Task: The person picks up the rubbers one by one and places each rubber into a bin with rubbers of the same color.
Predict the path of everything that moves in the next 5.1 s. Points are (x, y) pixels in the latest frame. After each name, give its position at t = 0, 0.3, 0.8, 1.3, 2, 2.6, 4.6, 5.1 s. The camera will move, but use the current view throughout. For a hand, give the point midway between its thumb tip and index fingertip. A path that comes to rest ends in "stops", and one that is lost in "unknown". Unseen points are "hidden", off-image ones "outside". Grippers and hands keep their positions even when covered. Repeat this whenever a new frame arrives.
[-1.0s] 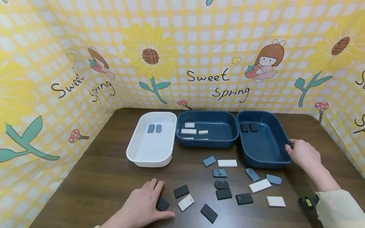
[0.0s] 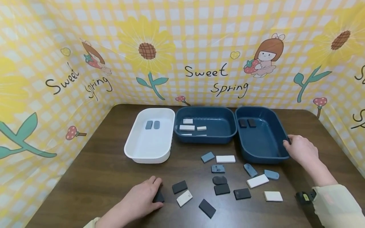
black rubber: (159, 196) (160, 183) (197, 159) (235, 132) hidden hidden hidden hidden
left hand: (157, 194) (159, 180) (194, 157) (231, 133) (260, 130) (264, 137) (256, 144) unknown

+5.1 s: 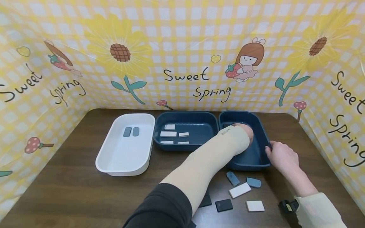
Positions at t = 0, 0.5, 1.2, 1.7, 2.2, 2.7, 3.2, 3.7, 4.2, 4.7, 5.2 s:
black rubber: (157, 202) (157, 202) (157, 202) (157, 202) (157, 202) (157, 202) (157, 204) (158, 203) (165, 192) (202, 165) (237, 150)

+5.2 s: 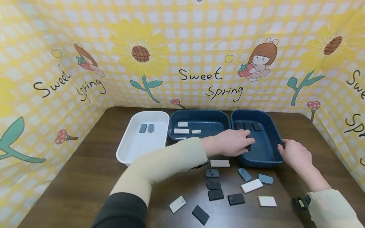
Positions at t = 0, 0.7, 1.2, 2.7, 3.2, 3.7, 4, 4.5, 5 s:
black rubber: (249, 146) (256, 152) hidden hidden hidden (238, 138) stops
left hand: (244, 147) (250, 149) (243, 142) (240, 140) (241, 140) (223, 138) (209, 141) (199, 162) (198, 163)

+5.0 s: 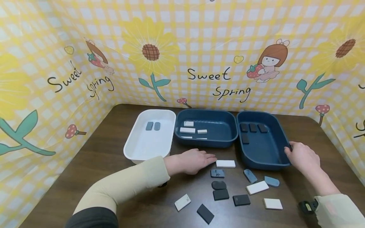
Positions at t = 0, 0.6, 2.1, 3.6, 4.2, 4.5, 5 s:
blue rubber: (208, 162) (208, 163) (165, 124) stops
left hand: (203, 162) (202, 162) (161, 125) (161, 126) (161, 123) (162, 122) (174, 141)
right hand: (281, 146) (281, 146) (187, 155) (166, 158) (178, 150) (196, 150) (215, 160)

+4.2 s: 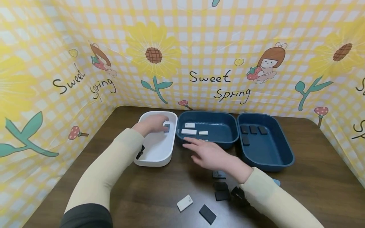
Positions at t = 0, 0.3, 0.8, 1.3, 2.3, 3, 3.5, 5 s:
long white rubber: (225, 165) (225, 165) (225, 165) (222, 165) (220, 160) (211, 129) (207, 123) (203, 126)
left hand: (163, 125) (163, 124) (176, 142) (177, 144) unknown
right hand: (180, 151) (198, 151) (216, 161) (218, 164) (215, 160) (206, 131) (203, 124) (202, 123)

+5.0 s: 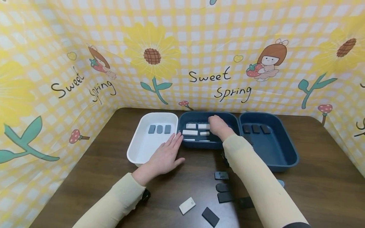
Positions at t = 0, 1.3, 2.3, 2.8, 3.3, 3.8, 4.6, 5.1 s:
white rubber with a small mark: (187, 205) (187, 205) (185, 206) (184, 207) (187, 200) (204, 168) (221, 133) (220, 137)
right hand: (203, 123) (202, 149) (180, 205) (179, 206) (182, 198) (197, 168) (214, 135) (213, 137)

